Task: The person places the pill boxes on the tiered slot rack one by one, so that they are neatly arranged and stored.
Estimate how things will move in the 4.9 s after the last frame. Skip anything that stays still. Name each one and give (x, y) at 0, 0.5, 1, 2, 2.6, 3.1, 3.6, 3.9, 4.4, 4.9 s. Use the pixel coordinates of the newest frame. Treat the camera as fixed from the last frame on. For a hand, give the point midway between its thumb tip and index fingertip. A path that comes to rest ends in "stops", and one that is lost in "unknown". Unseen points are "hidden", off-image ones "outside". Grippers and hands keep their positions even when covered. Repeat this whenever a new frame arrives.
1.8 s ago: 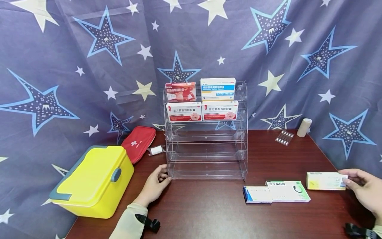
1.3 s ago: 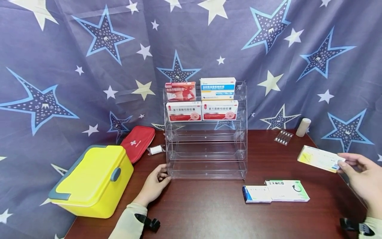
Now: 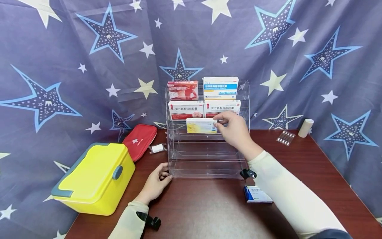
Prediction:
yellow and white pill box: (202, 126) (189, 130) (184, 132) stops
right hand: (210, 121) (197, 126) (192, 129) (194, 128) (228, 143) (282, 164) (294, 181) (294, 185) (298, 184) (301, 180)

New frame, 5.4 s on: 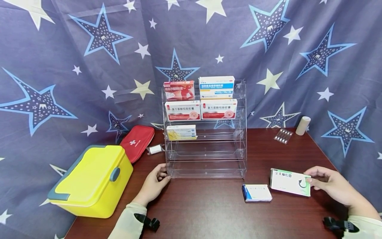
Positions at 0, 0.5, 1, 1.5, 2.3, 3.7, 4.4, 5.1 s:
green and white pill box: (291, 183) (289, 166) (269, 135) (230, 117) (217, 128) stops
right hand: (300, 175) (302, 165) (285, 134) (245, 114) (228, 123) (227, 126) (237, 127) (260, 170)

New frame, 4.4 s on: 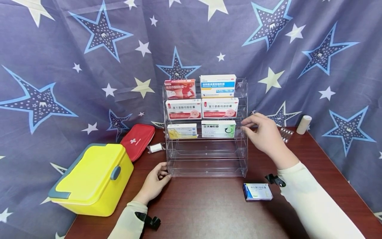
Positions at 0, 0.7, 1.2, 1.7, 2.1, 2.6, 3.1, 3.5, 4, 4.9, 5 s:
small blue and white pill box: (258, 192) (258, 192) (258, 192) (258, 192) (258, 192) (259, 191) (259, 190) (259, 187) (254, 174) (198, 146) (195, 146)
right hand: (239, 126) (261, 169) (259, 183) (260, 185) (260, 187) (262, 186) (263, 186) (264, 184) (258, 172) (201, 145) (199, 146)

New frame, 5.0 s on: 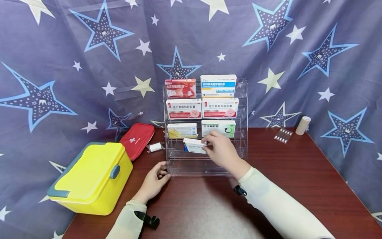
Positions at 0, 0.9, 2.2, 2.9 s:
small blue and white pill box: (195, 146) (182, 149) stops
right hand: (198, 145) (185, 148) (184, 149) (190, 149)

